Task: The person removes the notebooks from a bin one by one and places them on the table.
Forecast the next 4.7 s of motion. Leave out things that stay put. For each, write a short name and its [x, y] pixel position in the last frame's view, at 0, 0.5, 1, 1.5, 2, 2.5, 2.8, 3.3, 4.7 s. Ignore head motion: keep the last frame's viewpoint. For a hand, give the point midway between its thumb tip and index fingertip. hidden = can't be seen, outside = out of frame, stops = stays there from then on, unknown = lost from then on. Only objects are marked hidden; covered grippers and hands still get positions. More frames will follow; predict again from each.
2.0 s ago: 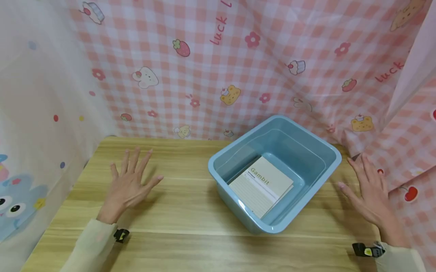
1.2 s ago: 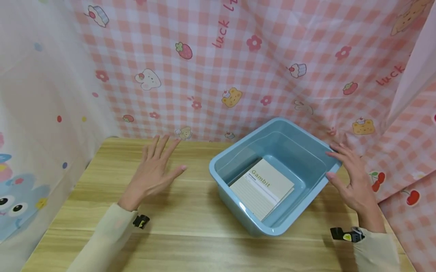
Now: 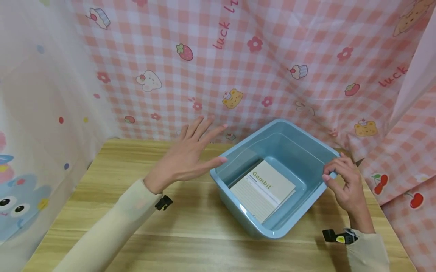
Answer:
left hand: [224, 142] [248, 145] [274, 149] [298, 153] [304, 151] [302, 154] [298, 162] [293, 173] [288, 180]

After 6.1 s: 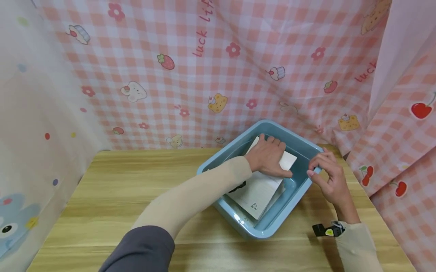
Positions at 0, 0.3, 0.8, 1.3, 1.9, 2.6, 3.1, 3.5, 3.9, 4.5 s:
cream Gambit notebook: [262, 178] [262, 175] [261, 170] [254, 158] [237, 142] [192, 139] [168, 149] [167, 162] [170, 172] [172, 179]
left hand: [280, 162] [280, 159] [282, 149] [277, 131] [259, 109] [210, 109] [185, 121] [182, 133] [184, 142] [189, 152]

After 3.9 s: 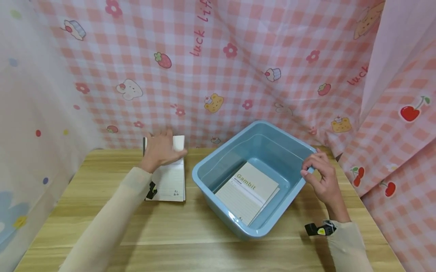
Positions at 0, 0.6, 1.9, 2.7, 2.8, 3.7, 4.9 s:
left hand: [180, 142] [185, 152] [192, 144] [205, 136] [207, 135] [238, 134] [280, 147]

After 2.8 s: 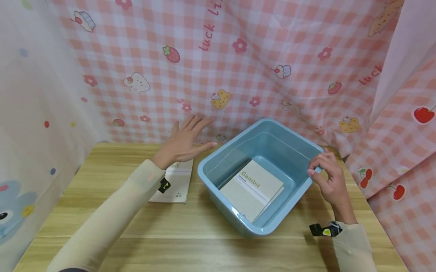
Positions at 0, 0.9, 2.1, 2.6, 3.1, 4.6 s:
left hand: [214, 131] [245, 131] [288, 146] [286, 149] [288, 160] [274, 174]

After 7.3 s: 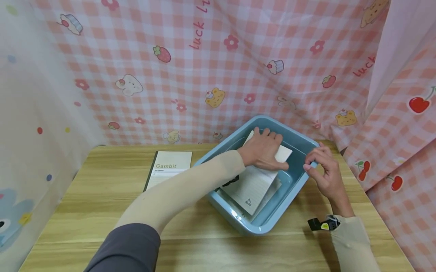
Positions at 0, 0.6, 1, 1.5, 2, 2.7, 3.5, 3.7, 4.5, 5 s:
cream Gambit notebook: [256, 173] [255, 167] [253, 162] [249, 158] [239, 149] [209, 134] [157, 149] [144, 154] [123, 171] [120, 174]
left hand: [278, 154] [276, 145] [279, 138] [276, 132] [269, 120] [236, 99] [181, 115] [169, 121] [147, 138] [141, 144]

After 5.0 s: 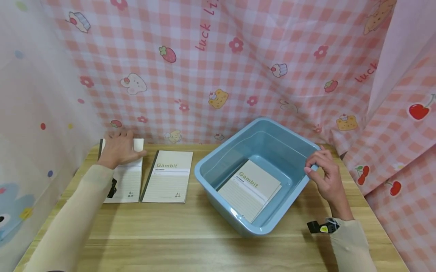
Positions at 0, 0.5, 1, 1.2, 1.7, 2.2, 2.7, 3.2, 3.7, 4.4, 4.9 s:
left hand: [143, 143] [145, 145] [148, 150] [148, 150] [150, 142] [163, 140] [179, 142] [191, 140] [205, 139] [234, 138] [260, 133]

